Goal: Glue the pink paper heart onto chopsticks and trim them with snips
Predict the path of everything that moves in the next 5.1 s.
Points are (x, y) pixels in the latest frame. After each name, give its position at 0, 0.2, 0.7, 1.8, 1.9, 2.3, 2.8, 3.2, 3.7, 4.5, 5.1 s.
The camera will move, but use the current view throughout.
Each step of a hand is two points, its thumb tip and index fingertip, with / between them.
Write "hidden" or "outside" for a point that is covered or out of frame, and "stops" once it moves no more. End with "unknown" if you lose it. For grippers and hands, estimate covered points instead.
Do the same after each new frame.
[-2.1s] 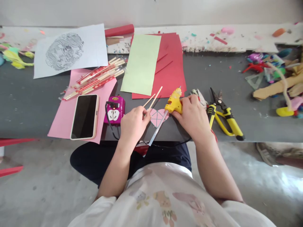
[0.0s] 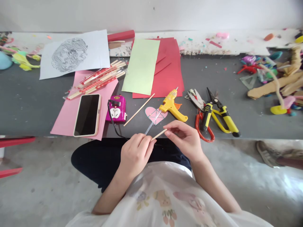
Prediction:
wooden chopstick: (151, 140) (152, 140) (157, 140) (158, 142) (157, 142) (155, 140) (155, 142) (155, 137) (138, 134) (154, 138) (154, 144)
black and yellow snips: (217, 110) (217, 110) (217, 110) (215, 109) (216, 111) (223, 110) (218, 108) (209, 109) (201, 114) (182, 117) (170, 110)
left hand: (151, 142)/(151, 143) (152, 142)/(152, 143) (157, 142)/(156, 143) (159, 143)/(157, 146) (159, 143)/(157, 145) (157, 142)/(155, 143) (158, 143)/(156, 145) (156, 141)/(155, 143) (131, 117)/(145, 122) (164, 137)/(164, 143) (171, 149)/(167, 148)
right hand: (165, 132)/(164, 129) (170, 130)/(167, 128) (217, 123)/(216, 120) (207, 119)/(215, 122) (211, 119)/(215, 123) (221, 123)/(220, 124) (235, 126)/(224, 130) (225, 128)/(214, 132) (198, 130)/(196, 134) (177, 132)/(174, 130) (192, 117)/(171, 119)

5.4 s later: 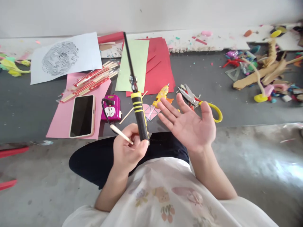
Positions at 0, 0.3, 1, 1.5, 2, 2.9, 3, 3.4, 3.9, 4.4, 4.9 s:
wooden chopstick: (123, 136) (117, 133) (139, 133) (156, 136) (165, 137) (143, 125) (143, 125) (145, 127) stops
black and yellow snips: (136, 98) (132, 98) (153, 108) (165, 108) (167, 109) (176, 132) (176, 132) (174, 132) stops
left hand: (148, 139)/(145, 135) (141, 137)/(138, 135) (155, 141)/(152, 140) (170, 142)/(165, 141) (178, 143)/(169, 144) (144, 126)/(148, 129) (144, 127)/(147, 129) (145, 129)/(149, 130) stops
right hand: (205, 99)/(173, 95) (198, 100)/(177, 99) (179, 107)/(179, 113) (168, 117)/(159, 115) (168, 119)/(164, 125) (177, 147)/(177, 147) (177, 148)/(176, 146) (177, 148)/(176, 147) (176, 147)/(178, 148) stops

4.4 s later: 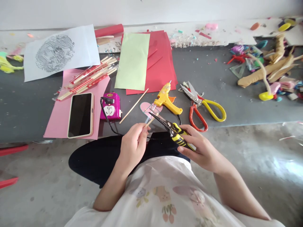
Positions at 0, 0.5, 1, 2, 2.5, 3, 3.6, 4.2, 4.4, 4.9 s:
wooden chopstick: (146, 126) (146, 127) (146, 127) (149, 128) (148, 128) (145, 129) (139, 118) (118, 102) (116, 96) (115, 99)
black and yellow snips: (175, 131) (175, 131) (175, 131) (178, 133) (177, 133) (173, 136) (179, 127) (170, 121) (169, 120) (165, 120)
left hand: (146, 130)/(150, 130) (147, 130)/(150, 131) (146, 130)/(150, 132) (147, 132)/(152, 133) (147, 132)/(151, 132) (147, 132)/(150, 133) (152, 148)/(154, 145) (180, 159)/(161, 120) (180, 160)/(165, 123) (177, 159)/(169, 138)
right hand: (179, 148)/(181, 149) (179, 147)/(182, 149) (178, 146)/(180, 144) (182, 148)/(181, 145) (180, 147)/(180, 146) (176, 148)/(184, 142) (177, 141)/(186, 137) (170, 132)/(173, 130) (168, 131)/(169, 128) (154, 140)/(158, 126)

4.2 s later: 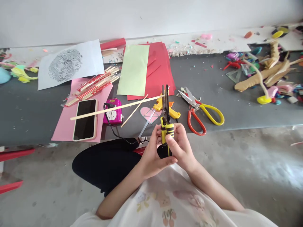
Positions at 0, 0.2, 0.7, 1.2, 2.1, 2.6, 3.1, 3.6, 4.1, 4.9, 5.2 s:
wooden chopstick: (119, 107) (118, 102) (117, 105) (124, 104) (121, 107) (133, 128) (135, 135) (139, 133) (130, 94) (216, 36) (173, 60)
black and yellow snips: (167, 125) (167, 124) (163, 124) (164, 123) (164, 123) (168, 134) (166, 140) (167, 139) (175, 110) (177, 105) (175, 104)
left hand: (177, 161)/(160, 124) (176, 162)/(163, 127) (175, 162)/(168, 141) (175, 160)/(168, 141) (175, 164)/(170, 140) (138, 134)/(137, 122) (136, 136)/(143, 133) (139, 135)/(143, 140) (169, 140)/(163, 121) (172, 132)/(156, 112) (173, 135)/(160, 113)
right hand: (167, 135)/(170, 133) (165, 134)/(167, 131) (153, 143)/(156, 130) (154, 137)/(156, 132) (154, 137)/(156, 129) (169, 144)/(171, 128) (179, 150)/(170, 132) (175, 146)/(171, 132) (162, 121)/(164, 114) (168, 104)/(164, 105) (161, 106)/(161, 110)

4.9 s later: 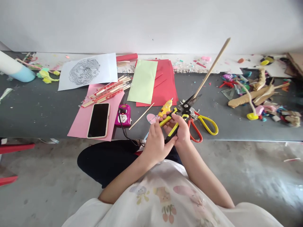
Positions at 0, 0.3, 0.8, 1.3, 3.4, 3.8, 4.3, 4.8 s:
wooden chopstick: (211, 69) (179, 80) (124, 124) (115, 130) (126, 124) (137, 120) (140, 120) (140, 122)
black and yellow snips: (180, 115) (178, 113) (163, 115) (160, 119) (161, 123) (173, 119) (174, 123) (173, 124)
left hand: (175, 137)/(162, 118) (175, 139)/(165, 120) (174, 143)/(166, 123) unknown
right hand: (173, 113)/(169, 113) (167, 114)/(166, 117) (154, 123)/(157, 122) (153, 123)/(158, 124) (166, 130)/(164, 118) (178, 123)/(176, 114) (169, 128)/(173, 131) (169, 131)/(169, 133)

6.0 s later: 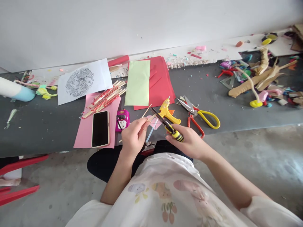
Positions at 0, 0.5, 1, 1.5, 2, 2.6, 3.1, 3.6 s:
wooden chopstick: (139, 128) (135, 132) (138, 128) (135, 121) (143, 103) stops
black and yellow snips: (171, 129) (205, 105) (190, 120) (187, 123) (184, 128) (181, 125) (179, 128) (178, 130)
left hand: (148, 125)/(149, 121) (145, 123)/(147, 123) (145, 123)/(146, 123) (143, 116)/(144, 113) (154, 98)/(158, 95) (160, 122)/(163, 124) (159, 124)/(159, 126) (154, 126)/(162, 126)
right hand: (167, 136)/(171, 137) (191, 113)/(197, 118) (186, 125)/(190, 122) (185, 129)/(187, 127) (190, 131)/(191, 124) (190, 126)/(188, 120) (188, 128)/(186, 123) (186, 131)/(184, 124)

